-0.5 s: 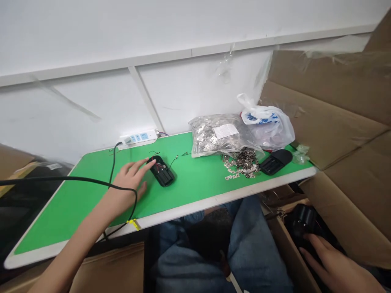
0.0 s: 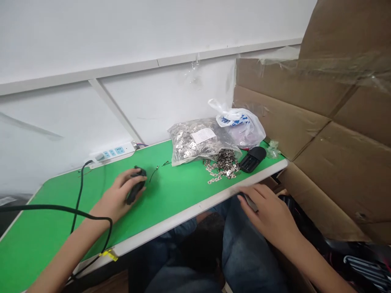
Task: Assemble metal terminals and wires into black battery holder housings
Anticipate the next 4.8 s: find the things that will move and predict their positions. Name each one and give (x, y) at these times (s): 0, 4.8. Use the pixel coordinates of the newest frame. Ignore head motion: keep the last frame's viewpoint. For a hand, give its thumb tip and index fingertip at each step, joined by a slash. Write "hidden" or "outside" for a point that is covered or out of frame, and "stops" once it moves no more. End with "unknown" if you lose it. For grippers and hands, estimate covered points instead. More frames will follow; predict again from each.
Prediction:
black battery holder housing: (249, 202) (168, 163)
right hand: (241, 198)/(237, 191) (161, 143)/(172, 137)

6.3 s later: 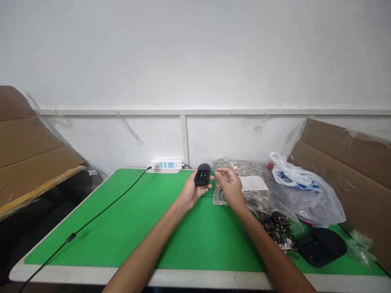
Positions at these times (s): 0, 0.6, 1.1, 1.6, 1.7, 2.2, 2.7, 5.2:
black battery holder housing: (203, 175) (211, 182) (242, 200) (243, 202) (238, 198) (231, 201) (231, 203) (224, 180)
left hand: (198, 170)/(209, 172) (208, 174)/(211, 186) (224, 189)/(235, 210) (223, 183)/(228, 214) (227, 184)/(228, 212) (231, 190)/(229, 204) (232, 191)/(231, 202) (219, 184)/(220, 182)
right hand: (216, 172)/(217, 171) (236, 169)/(218, 174) (237, 166)/(220, 186) (246, 159)/(229, 186) (250, 157)/(233, 184) (242, 161)/(229, 188) (242, 163)/(232, 189) (224, 175)/(216, 183)

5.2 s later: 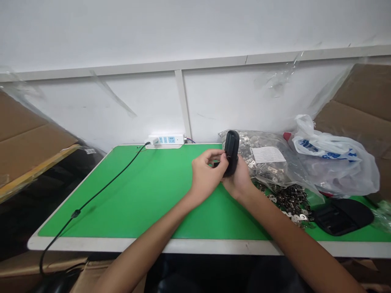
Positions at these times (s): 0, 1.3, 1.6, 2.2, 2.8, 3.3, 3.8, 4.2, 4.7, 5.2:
black battery holder housing: (231, 152) (238, 160) (240, 166) (252, 162) (250, 160) (247, 162) (240, 177) (220, 172) (207, 138) (215, 144)
left hand: (225, 156)/(226, 154) (233, 163)/(232, 162) (232, 164)/(234, 166) (239, 164)/(238, 167) (240, 160)/(238, 162) (240, 164)/(238, 166) (237, 167)/(224, 176) (218, 150)/(224, 167) (210, 145)/(209, 142) (213, 149)/(218, 147)
right hand: (231, 145)/(221, 155) (224, 170)/(224, 153) (229, 173)/(225, 153) (235, 170)/(229, 157) (239, 165)/(228, 152) (232, 173)/(226, 160) (234, 182)/(228, 168) (218, 177)/(219, 165) (240, 150)/(243, 139) (228, 156)/(232, 149)

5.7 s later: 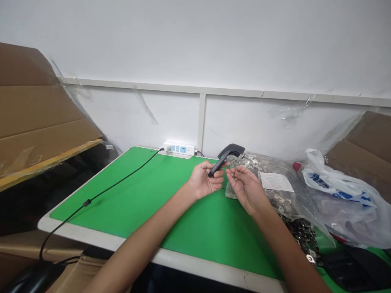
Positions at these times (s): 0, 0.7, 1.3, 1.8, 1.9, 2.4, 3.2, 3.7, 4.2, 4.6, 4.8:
black battery holder housing: (225, 157) (225, 155) (218, 152) (224, 153) (224, 153) (224, 154) (218, 158) (223, 159) stops
left hand: (215, 166)/(227, 165) (225, 165)/(222, 159) (227, 167)/(218, 155) (235, 176)/(226, 156) (237, 177)/(226, 156) (237, 178)/(227, 159) (237, 173)/(223, 164) (229, 174)/(225, 163) (220, 170)/(224, 161) stops
right hand: (231, 171)/(239, 168) (236, 170)/(241, 163) (231, 167)/(232, 167) (233, 166)/(234, 178) (233, 166)/(235, 179) (234, 166)/(236, 182) (235, 169)/(232, 167) (234, 170)/(235, 170) (231, 172)/(225, 167) (227, 174)/(224, 173) (228, 174)/(223, 174)

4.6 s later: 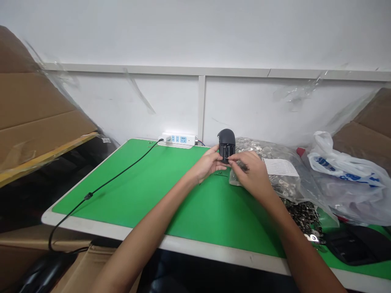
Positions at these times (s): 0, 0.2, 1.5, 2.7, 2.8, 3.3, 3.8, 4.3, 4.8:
black battery holder housing: (227, 145) (226, 145) (229, 158) (230, 160) (231, 160) (232, 158) (236, 157) stops
left hand: (226, 160)/(229, 149) (224, 159)/(228, 149) (227, 161)/(232, 158) (231, 164)/(237, 158) (231, 165)/(237, 158) (231, 162)/(236, 156) (228, 148)/(237, 146) (225, 145)/(239, 145) (226, 148)/(239, 147)
right hand: (231, 161)/(227, 160) (231, 161)/(227, 161) (231, 170)/(229, 163) (229, 169)/(229, 168) (229, 169)/(229, 168) (229, 168)/(229, 168) (228, 166)/(230, 162) (229, 166)/(230, 164) (230, 168)/(230, 167)

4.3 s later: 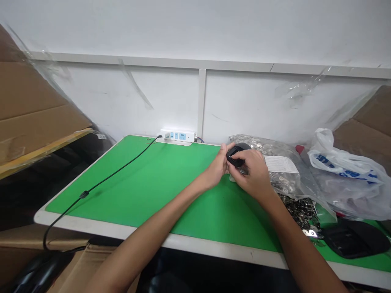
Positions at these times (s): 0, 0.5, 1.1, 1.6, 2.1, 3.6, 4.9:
black battery holder housing: (238, 154) (238, 154) (239, 154) (238, 153) (259, 152) hidden (254, 148)
left hand: (226, 141)/(240, 141) (227, 144)/(240, 143) (229, 147)/(237, 144) (228, 147)/(230, 141) (247, 158)/(247, 142) (255, 175)/(261, 177) (233, 141)/(231, 142)
right hand: (230, 163)/(231, 161) (231, 165)/(231, 164) (231, 165)/(231, 165) (229, 167)/(226, 162) (271, 141)/(265, 132) unknown

